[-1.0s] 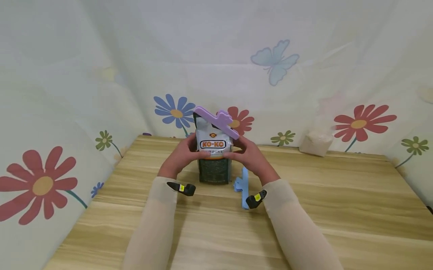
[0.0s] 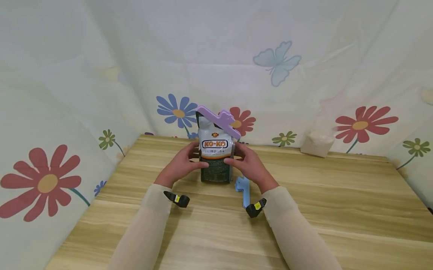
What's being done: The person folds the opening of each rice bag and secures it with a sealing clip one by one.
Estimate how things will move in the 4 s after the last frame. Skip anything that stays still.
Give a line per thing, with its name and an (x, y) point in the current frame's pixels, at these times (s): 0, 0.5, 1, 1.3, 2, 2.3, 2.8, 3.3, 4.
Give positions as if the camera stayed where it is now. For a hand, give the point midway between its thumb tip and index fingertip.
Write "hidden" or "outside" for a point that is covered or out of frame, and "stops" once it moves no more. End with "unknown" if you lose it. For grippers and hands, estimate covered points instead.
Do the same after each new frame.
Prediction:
green and silver KO-KO rice bag: (216, 151) (215, 144) (219, 133) (221, 130) (220, 128) (220, 128) (220, 128) (220, 126) (222, 123)
purple sealing clip: (219, 121) (219, 114) (225, 104) (225, 102) (225, 100) (225, 100) (224, 100) (225, 98) (227, 95)
left hand: (203, 151) (204, 144) (208, 133) stops
right hand: (221, 150) (220, 143) (223, 133) (224, 129) (224, 129) (225, 129) (226, 130) (231, 133) (242, 138)

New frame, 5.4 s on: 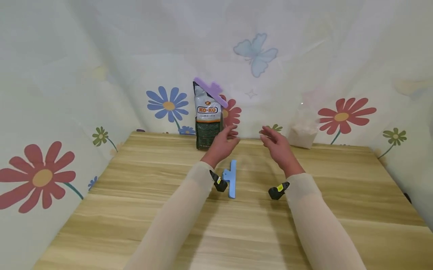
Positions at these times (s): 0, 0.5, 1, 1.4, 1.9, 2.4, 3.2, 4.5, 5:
left hand: (234, 132) (243, 133) (254, 131) (262, 130) (270, 128) (276, 127) (283, 124) (294, 121) (298, 123)
right hand: (256, 131) (266, 131) (277, 130) (288, 129) (299, 127) (307, 125) (312, 122) (311, 122) (309, 128)

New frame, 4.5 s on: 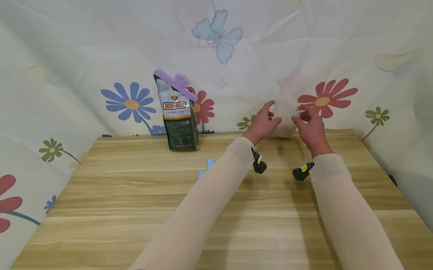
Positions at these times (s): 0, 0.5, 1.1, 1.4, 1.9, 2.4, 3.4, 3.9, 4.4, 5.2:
clear bag of white rice: (285, 121) (286, 123) (280, 132) (276, 139) (267, 149) (249, 159) (227, 167) stops
left hand: (272, 110) (276, 112) (271, 109) (268, 112) (258, 118) (244, 125) (224, 132) (220, 130) (221, 134) (224, 138)
right hand: (291, 110) (289, 117) (284, 119) (281, 122) (272, 129) (257, 136) (238, 144) (237, 144) (237, 143) (232, 145)

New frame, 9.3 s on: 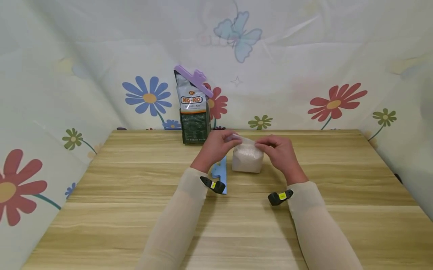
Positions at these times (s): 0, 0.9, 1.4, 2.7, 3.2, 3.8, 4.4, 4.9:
clear bag of white rice: (248, 156) (247, 155) (246, 155) (244, 146) (242, 147) (237, 143) (235, 142) (233, 144)
blue sealing clip: (222, 170) (222, 170) (222, 170) (222, 170) (219, 173) (226, 181) (238, 182) (246, 183)
left hand: (237, 139) (236, 139) (236, 139) (231, 131) (229, 129) (224, 125) (222, 126) (221, 127)
right hand: (251, 143) (252, 142) (248, 142) (213, 168) (210, 172) (214, 180) (227, 187) (232, 180)

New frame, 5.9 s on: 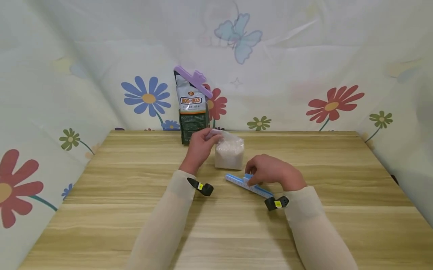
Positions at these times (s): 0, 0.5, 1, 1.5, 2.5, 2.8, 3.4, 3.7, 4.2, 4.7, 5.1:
blue sealing clip: (249, 184) (250, 176) (253, 163) (256, 154) (260, 150) (261, 149) (260, 149) (261, 149) (258, 150) (256, 150) (254, 150)
right hand: (243, 180) (244, 171) (248, 159) (252, 151) (258, 146) (260, 146) (260, 146) (260, 146) (256, 147) (254, 147) (252, 146)

